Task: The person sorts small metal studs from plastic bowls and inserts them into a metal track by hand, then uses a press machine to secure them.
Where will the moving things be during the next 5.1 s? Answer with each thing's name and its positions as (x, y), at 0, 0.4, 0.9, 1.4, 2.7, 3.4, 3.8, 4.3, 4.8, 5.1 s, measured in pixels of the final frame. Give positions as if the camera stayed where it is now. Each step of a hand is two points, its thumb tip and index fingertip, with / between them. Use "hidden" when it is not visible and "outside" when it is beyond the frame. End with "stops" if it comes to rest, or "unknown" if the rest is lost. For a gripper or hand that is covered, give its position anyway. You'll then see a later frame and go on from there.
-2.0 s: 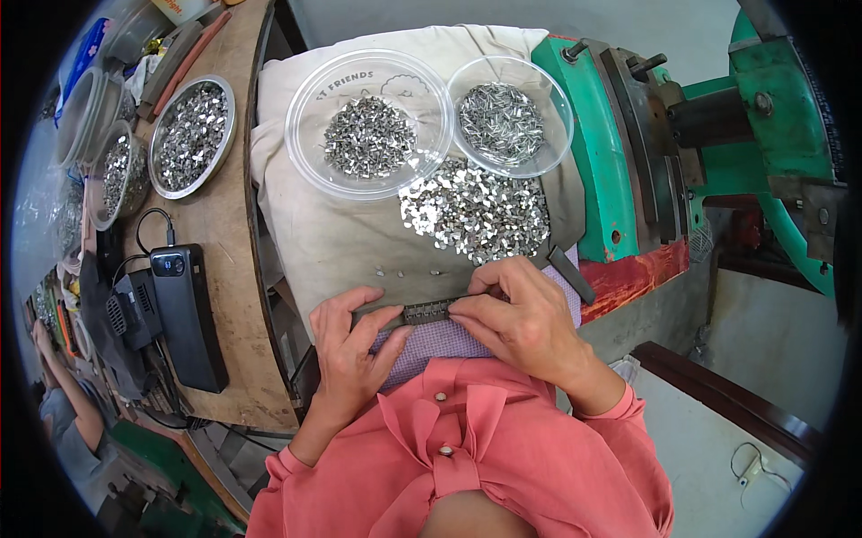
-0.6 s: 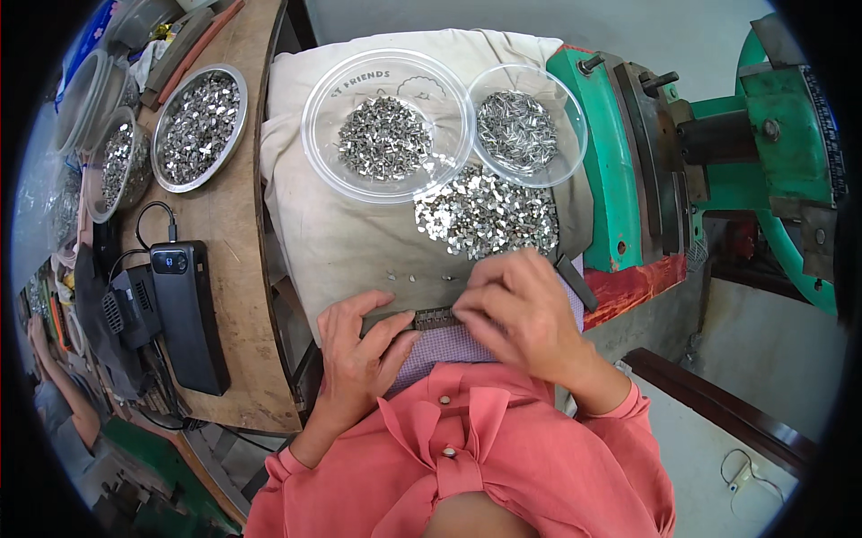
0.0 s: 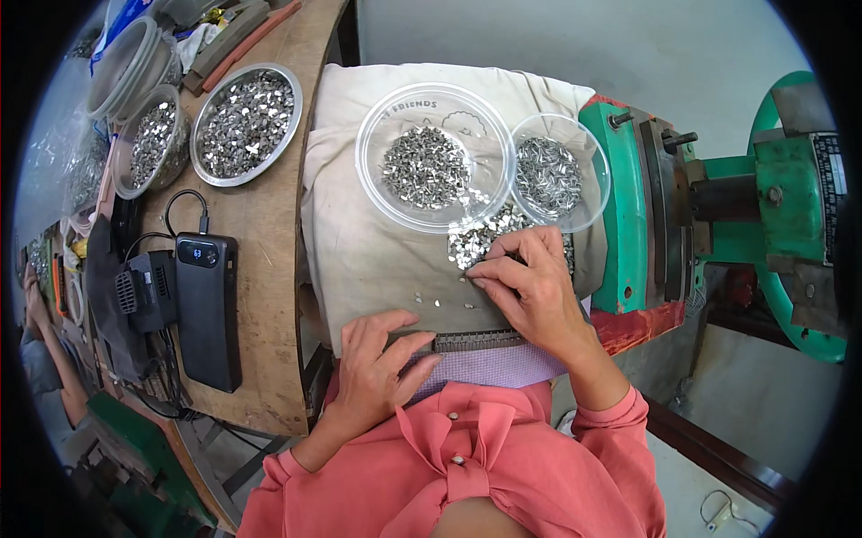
right hand: (485, 285)/(479, 273) (480, 288)/(469, 277) (465, 291)/(470, 279) (473, 353)/(480, 343) (540, 327)/(547, 319) (530, 349)/(540, 345) (525, 351)/(534, 345) (510, 358)/(520, 351) (508, 352)/(517, 344) (501, 350)/(509, 343)

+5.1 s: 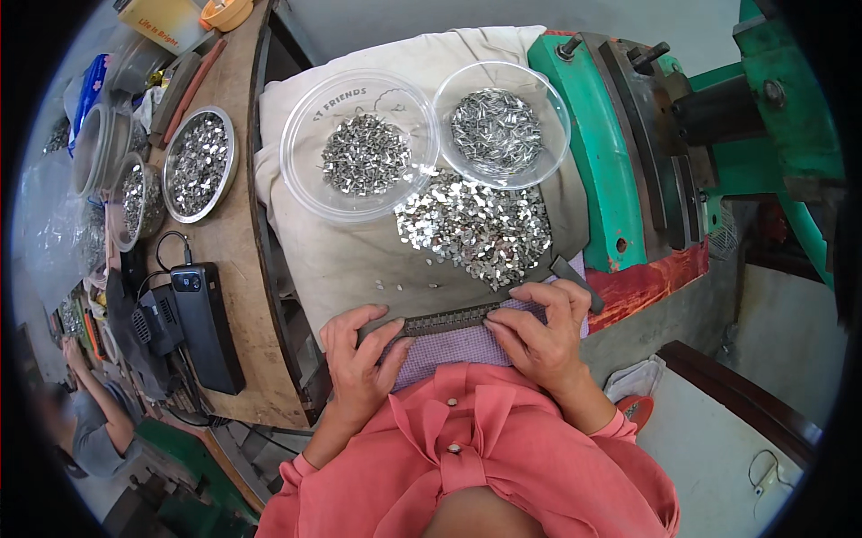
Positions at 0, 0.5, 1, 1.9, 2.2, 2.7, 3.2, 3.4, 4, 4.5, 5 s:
slotted metal track: (451, 320) (451, 320) (451, 319) (440, 314) (441, 312) (442, 317) (445, 327) (448, 320) (671, 257) (681, 240) (668, 265)
flat metal cover bar: (578, 284) (573, 283) (582, 287) (443, 324) (444, 323) (449, 326) (455, 336) (460, 328) (701, 262) (707, 245) (695, 270)
left hand: (405, 344)/(396, 324) (404, 345)/(394, 323) (396, 344)/(384, 325) (395, 328)/(384, 329) (402, 333)/(390, 333) (401, 337)/(390, 330) (401, 353)/(400, 332) (401, 345)/(402, 324) (633, 224)/(660, 208) (675, 203)/(669, 190) (660, 235)/(657, 221)
right hand: (492, 325)/(495, 317) (559, 308)/(579, 286) (581, 308)/(594, 285) (472, 335)/(464, 312) (474, 335)/(468, 313) (488, 329)/(496, 305) (490, 342)/(494, 320) (492, 334)/(495, 312) (668, 286)/(693, 279) (669, 274)/(690, 269) (655, 281)/(676, 276)

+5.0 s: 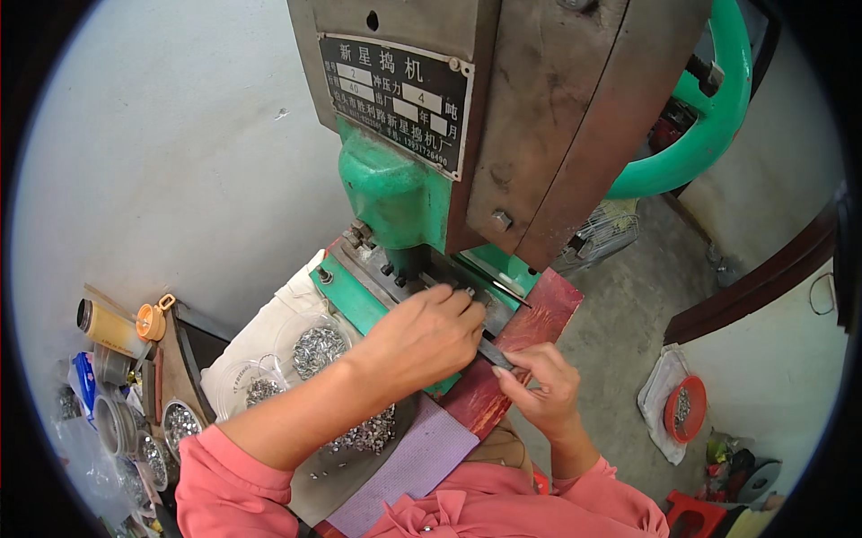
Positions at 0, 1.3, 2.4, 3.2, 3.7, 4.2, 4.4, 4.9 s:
slotted metal track: (492, 355) (439, 312) (443, 302) (434, 289) stops
flat metal cover bar: (494, 352) (441, 308) (444, 297) (435, 286) stops
green press handwheel: (707, 121) (707, 121) (732, 155) hidden hidden hidden hidden hidden
sliding steel die plate: hidden (446, 320) (439, 310) (434, 300) (439, 299) (432, 302) stops
left hand: (459, 346)/(451, 338) (451, 360)/(467, 323) (454, 336)/(401, 281) (439, 309)/(386, 260) stops
right hand: (498, 371)/(508, 355) (467, 289)/(472, 290) (737, 71)/(731, 65) (739, 61)/(736, 58) (733, 87)/(728, 79) (710, 125)/(708, 115) (741, 92)/(739, 84) (737, 87)/(735, 75)

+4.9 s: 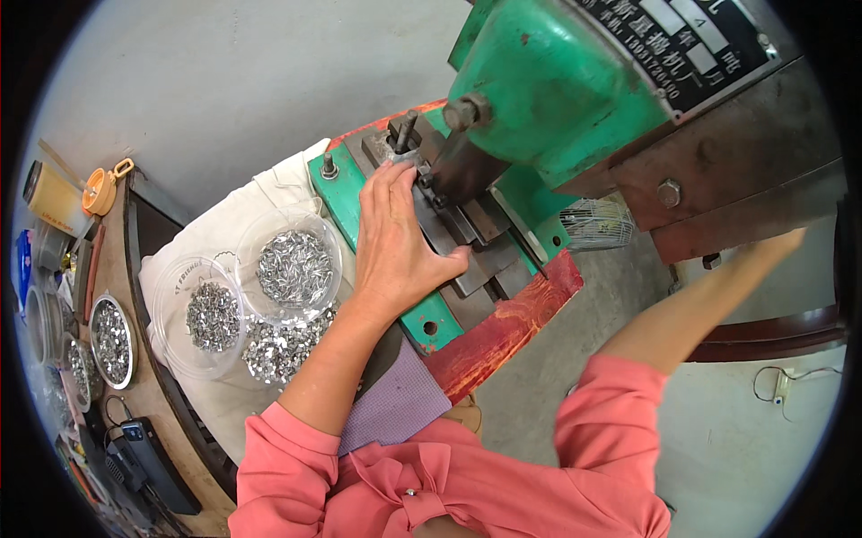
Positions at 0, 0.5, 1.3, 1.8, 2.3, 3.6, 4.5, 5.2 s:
slotted metal track: (455, 225) (458, 246) (460, 268) (456, 270) (468, 273) (325, 442) (329, 435) (329, 435)
flat metal cover bar: (458, 222) (461, 243) (463, 266) (459, 266) (472, 270) (322, 434) (404, 390) (434, 372)
sliding steel die plate: (455, 238) (459, 253) (465, 275) (459, 277) (478, 267) stops
left hand: (451, 248)/(413, 170) (451, 284)/(418, 202) (449, 315)/(431, 225) (439, 316)/(427, 224) (421, 327)/(415, 259) (297, 435)/(318, 429) (277, 423)/(314, 425) (271, 421)/(308, 424)
right hand: (799, 185)/(799, 174) (796, 182)/(792, 178) (481, 243)/(485, 247) (470, 324)/(503, 301) (477, 322)/(499, 315) (349, 446)/(334, 434) (418, 403)/(408, 388) (359, 443)/(348, 417)

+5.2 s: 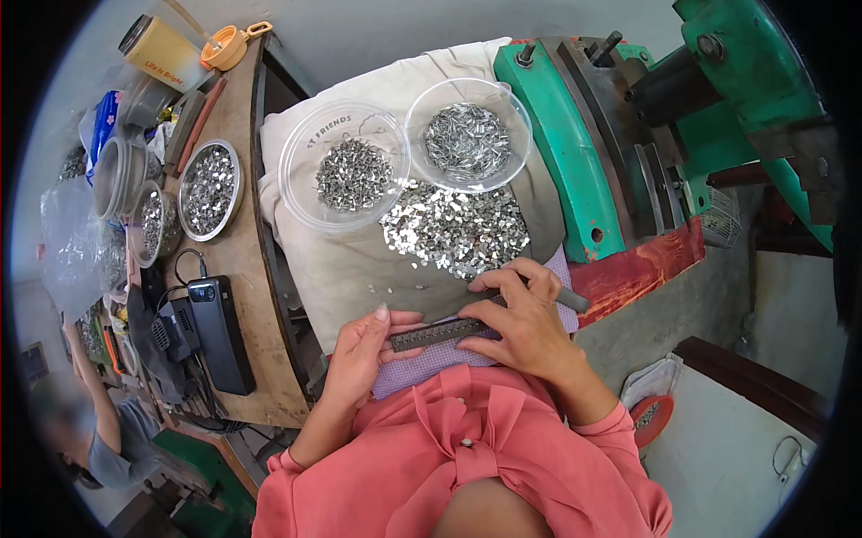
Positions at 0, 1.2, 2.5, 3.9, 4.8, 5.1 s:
slotted metal track: (438, 332) (324, 169) (441, 341) (429, 338) (439, 337) (439, 337)
left hand: (379, 304)/(414, 317) (302, 209)/(309, 184) (394, 349)/(404, 358) (382, 326)/(366, 309) (389, 332)/(379, 317) (380, 331)/(372, 317)
right hand: (467, 348)/(468, 315) (477, 331)/(488, 283) (470, 349)/(459, 326) (436, 345)/(435, 339) (454, 294)/(453, 287) (445, 300)/(440, 293)

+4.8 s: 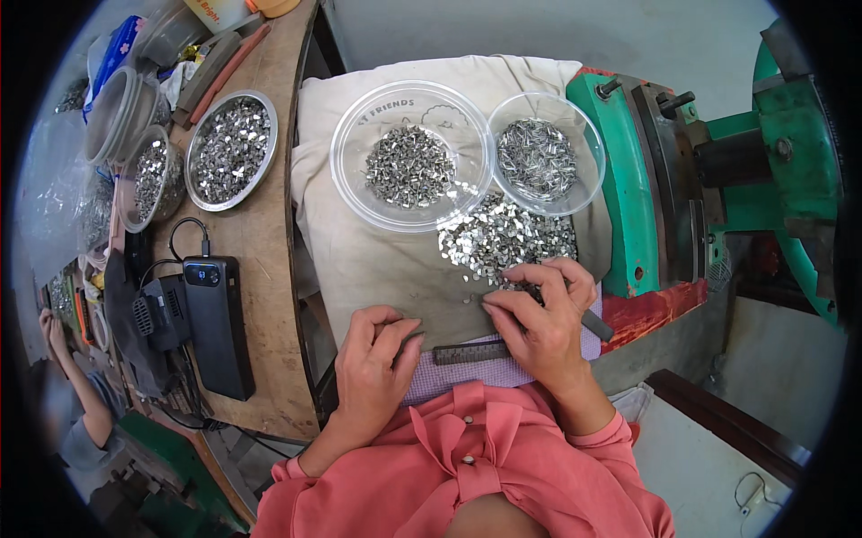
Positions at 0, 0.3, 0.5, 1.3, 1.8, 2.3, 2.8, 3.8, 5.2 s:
left hand: (414, 341)/(409, 324) (404, 338)/(401, 324) (403, 337)/(400, 324) (415, 327)/(416, 317) (429, 360)/(426, 352) (436, 366)/(433, 354) (439, 371)/(431, 354) (436, 369)/(433, 357) (401, 310)/(399, 303)
right hand: (492, 309)/(495, 302) (482, 314)/(482, 307) (474, 311)/(475, 305) (473, 360)/(476, 351) (484, 310)/(484, 302) (492, 309)/(495, 302) (480, 304)/(483, 297) (495, 313)/(497, 303) (490, 344)/(493, 334)

